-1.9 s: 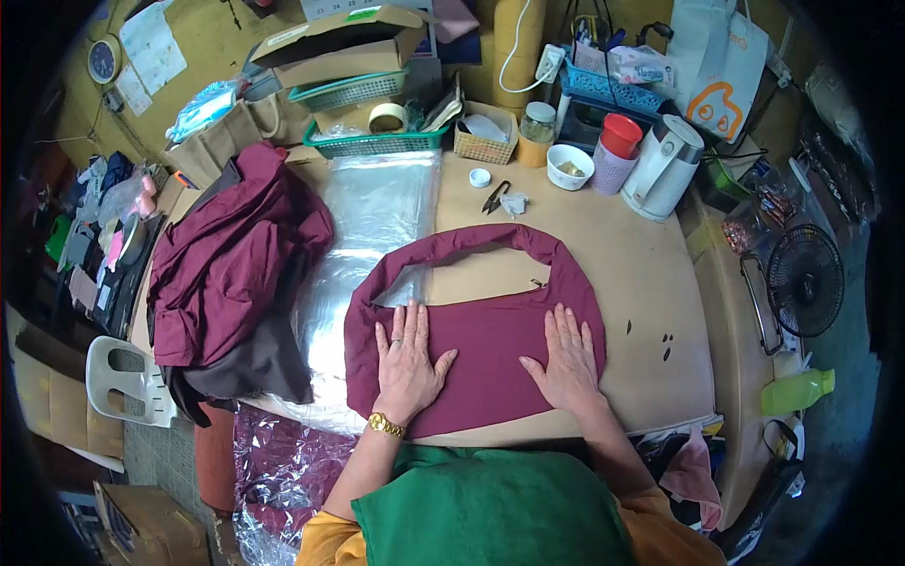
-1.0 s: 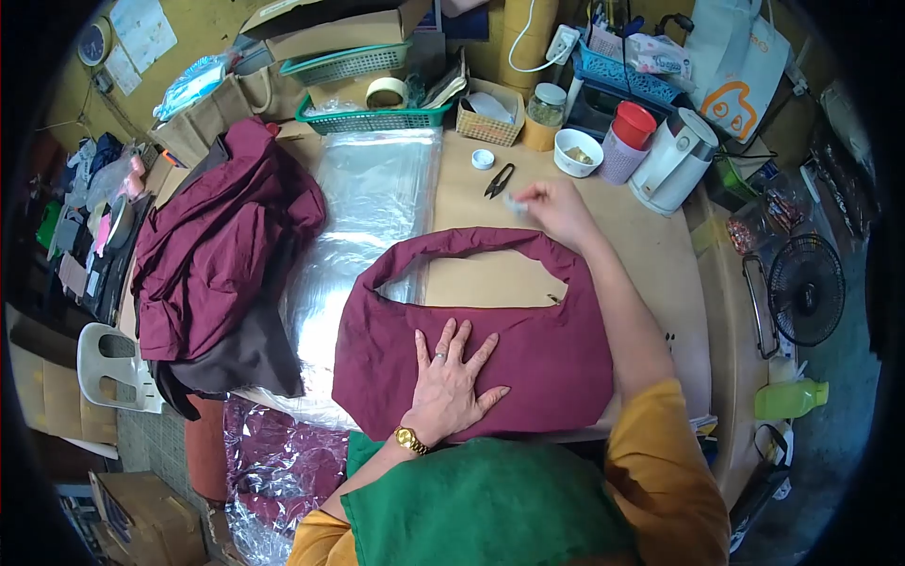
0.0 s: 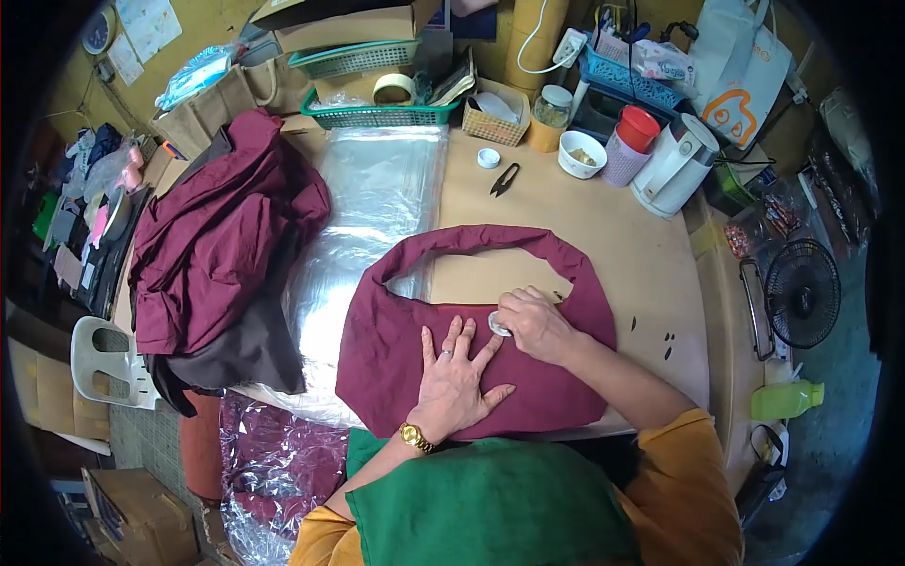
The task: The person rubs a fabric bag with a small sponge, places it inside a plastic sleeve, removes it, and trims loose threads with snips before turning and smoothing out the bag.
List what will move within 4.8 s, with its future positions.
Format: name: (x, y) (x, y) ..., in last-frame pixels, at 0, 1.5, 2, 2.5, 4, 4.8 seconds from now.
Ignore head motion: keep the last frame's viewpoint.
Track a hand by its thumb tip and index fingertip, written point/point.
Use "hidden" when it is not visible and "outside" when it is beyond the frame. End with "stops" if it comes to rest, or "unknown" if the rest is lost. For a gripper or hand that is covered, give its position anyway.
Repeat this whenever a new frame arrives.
maroon fabric shoulder bag: (498, 368) (498, 368) (492, 384) (494, 371) (470, 401) (442, 415)
small white sponge: (499, 324) (485, 313) (537, 161) stops
left hand: (513, 388)/(497, 335) (513, 387)/(497, 337) (448, 278)/(439, 267) (353, 284)/(386, 274) (423, 318)/(428, 360) (429, 320)/(439, 333)
right hand: (502, 331)/(499, 325) (493, 313)/(489, 308) (505, 285)/(502, 279) (620, 272)/(582, 253) (398, 291)/(428, 291) (399, 308)/(412, 298)

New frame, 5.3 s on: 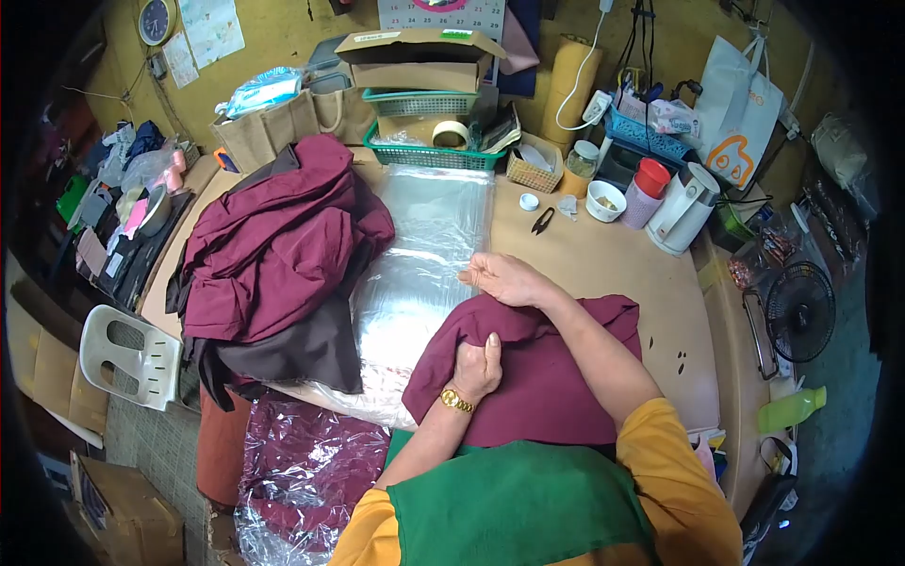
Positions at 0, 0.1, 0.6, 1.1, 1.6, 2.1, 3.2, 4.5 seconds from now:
maroon fabric shoulder bag: (530, 379) (530, 378) (526, 372) (526, 379) (530, 369) (555, 369) (543, 355) (543, 380)
left hand: (496, 338)/(500, 327) (495, 342)/(493, 320) (465, 317)/(457, 294) (471, 304)/(474, 301) (419, 278)/(431, 279) (512, 265)/(526, 288) (618, 314)/(611, 344) (462, 293)/(453, 286)
right hand: (469, 280)/(475, 280) (471, 290)/(469, 271) (568, 289)/(558, 261) (546, 319)/(543, 314) (570, 298)/(574, 278) (617, 305)/(628, 289) (598, 300)/(595, 312) (585, 294)/(581, 280)

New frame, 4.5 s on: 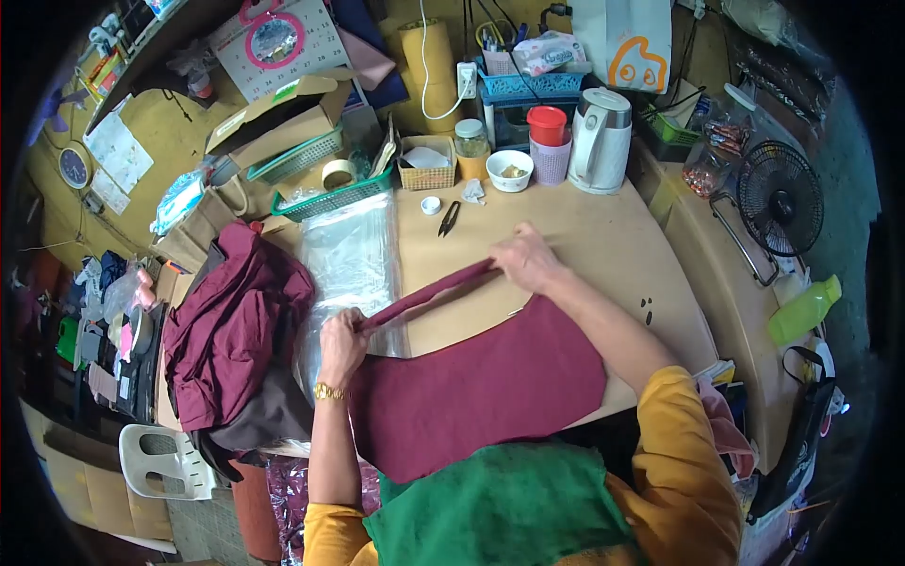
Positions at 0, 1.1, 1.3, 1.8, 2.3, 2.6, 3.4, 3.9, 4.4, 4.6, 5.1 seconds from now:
maroon fabric shoulder bag: (478, 385) (462, 389) (459, 396) (464, 399) (465, 368) (466, 350) (452, 346) (454, 346) (456, 341) stops
left hand: (372, 327)/(362, 324) (363, 351)/(357, 356) (368, 349)/(372, 353) (368, 348)/(371, 342) (376, 316)/(372, 312) (447, 344)/(428, 310) (386, 415)/(387, 395) (393, 413)/(394, 402) (390, 418)/(386, 384) (398, 410)/(375, 380) (397, 412)/(398, 398)
right hand: (504, 280)/(495, 267) (372, 348)/(361, 346) (369, 358)/(361, 359) (354, 380)/(353, 380) (502, 296)/(509, 285) (456, 363)/(449, 323) (504, 323)/(504, 282) (507, 319)/(510, 281) (424, 428)/(419, 395) (405, 399)/(410, 391) (430, 401)/(416, 385)

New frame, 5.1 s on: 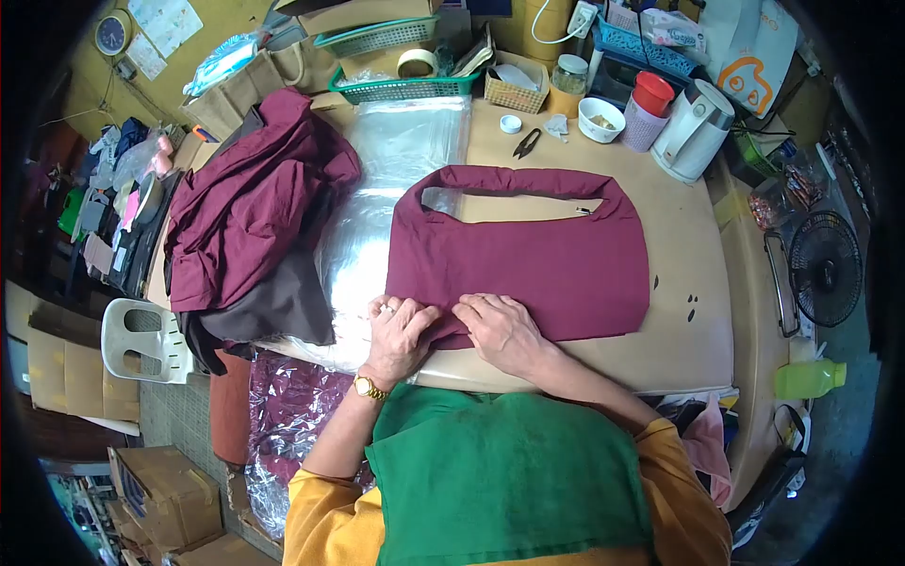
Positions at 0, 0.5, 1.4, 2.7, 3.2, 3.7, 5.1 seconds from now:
maroon fabric shoulder bag: (518, 269) (517, 270) (523, 279) (555, 258) stops
clear plastic sleeve: (362, 252) (362, 252) (362, 252) (329, 274) (335, 287) (335, 281) (334, 289)
left hand: (428, 332)/(436, 317) (411, 337)/(420, 331) (414, 287)/(402, 246) (367, 254)/(351, 218) (353, 236)/(357, 243) (323, 286)/(323, 265) (318, 326)/(320, 332)
right hand: (470, 329)/(459, 307) (476, 342)/(450, 320) (578, 290)/(597, 250) (349, 284)/(348, 276) (369, 343)/(359, 335) (345, 314)/(346, 261) (334, 327)/(328, 315)

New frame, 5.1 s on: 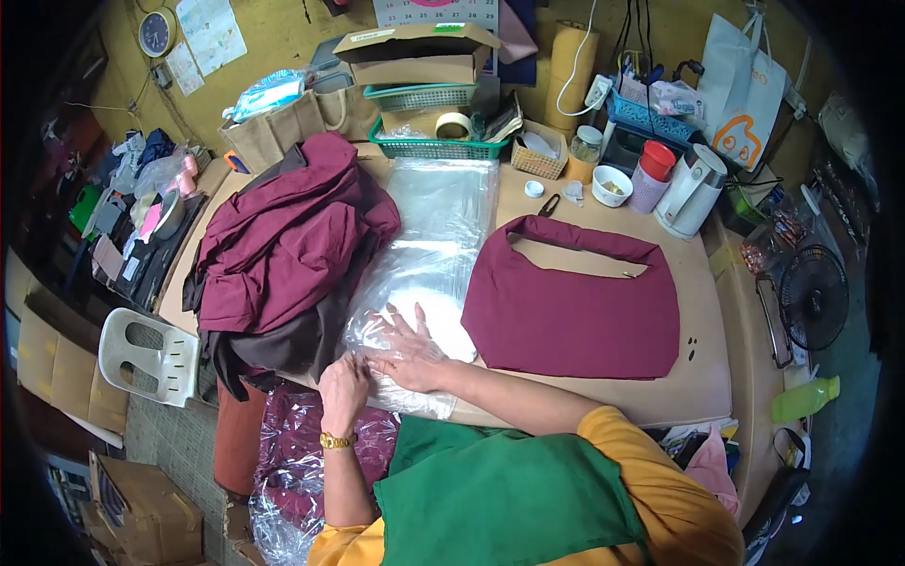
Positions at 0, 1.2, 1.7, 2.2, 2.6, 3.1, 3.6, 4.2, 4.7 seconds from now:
clear plastic sleeve: (396, 323) (339, 377) (496, 403) (501, 396) (508, 391) (523, 396) (524, 374) (547, 364) (524, 364)
left hand: (357, 361)/(356, 368) (440, 374)/(438, 374) (543, 354)/(536, 350) (542, 322)/(532, 334) (534, 331)/(529, 336) (567, 374)/(556, 376) (421, 299)/(436, 306) (462, 388)/(475, 367) (418, 301)/(430, 312)
right hand: (375, 363)/(366, 352) (438, 338)/(430, 346) (556, 353)/(559, 328) (568, 312)/(567, 323) (579, 302)/(568, 311) (581, 338)/(582, 346) (615, 339)/(616, 345) (670, 307)/(671, 314) (635, 335)/(628, 356)

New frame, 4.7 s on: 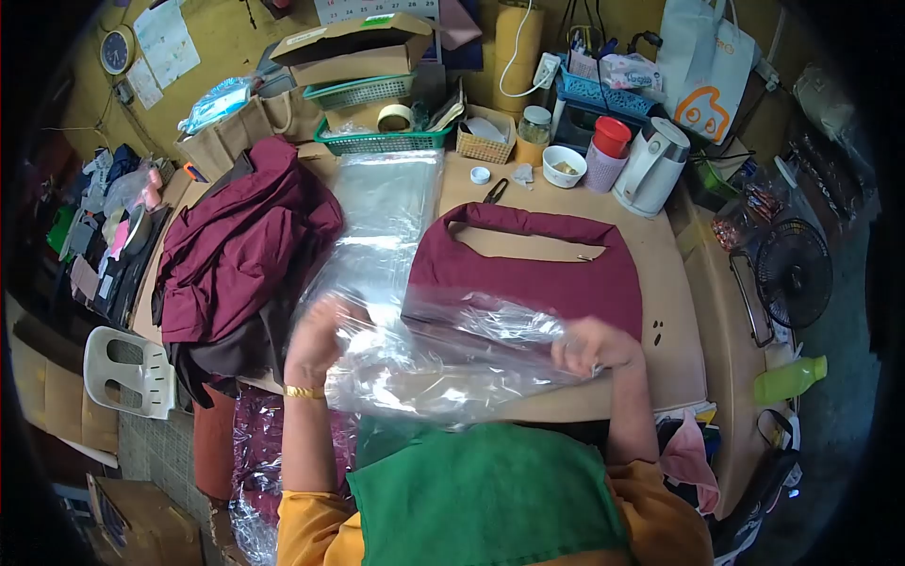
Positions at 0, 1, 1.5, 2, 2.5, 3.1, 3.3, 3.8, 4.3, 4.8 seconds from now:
maroon fabric shoulder bag: (523, 297) (523, 297) (523, 297) (523, 297) (525, 304) (540, 316) (540, 319) (532, 331) (523, 343) (597, 276)
clear plastic sleeve: (455, 361) (485, 338) (484, 349) (430, 248) (413, 220) (420, 222) (425, 221) (477, 233) (409, 275) (430, 261)
left hand: (340, 302)/(356, 312) (364, 357)/(374, 334) (356, 377)/(370, 373) (239, 251)/(253, 236) (508, 308)/(484, 262) (516, 315)/(486, 269) (521, 319)/(492, 266) (506, 394)/(515, 342) (342, 317)/(355, 303) (409, 306)/(418, 283)
right hand: (579, 324)/(573, 347) (598, 292)/(580, 296) (620, 279)/(610, 319) (637, 185)/(621, 159) (505, 338)/(517, 296) (612, 367)/(613, 337) (627, 382)/(621, 358) (538, 293)/(534, 284) (534, 315)/(533, 290) (631, 295)/(628, 273)

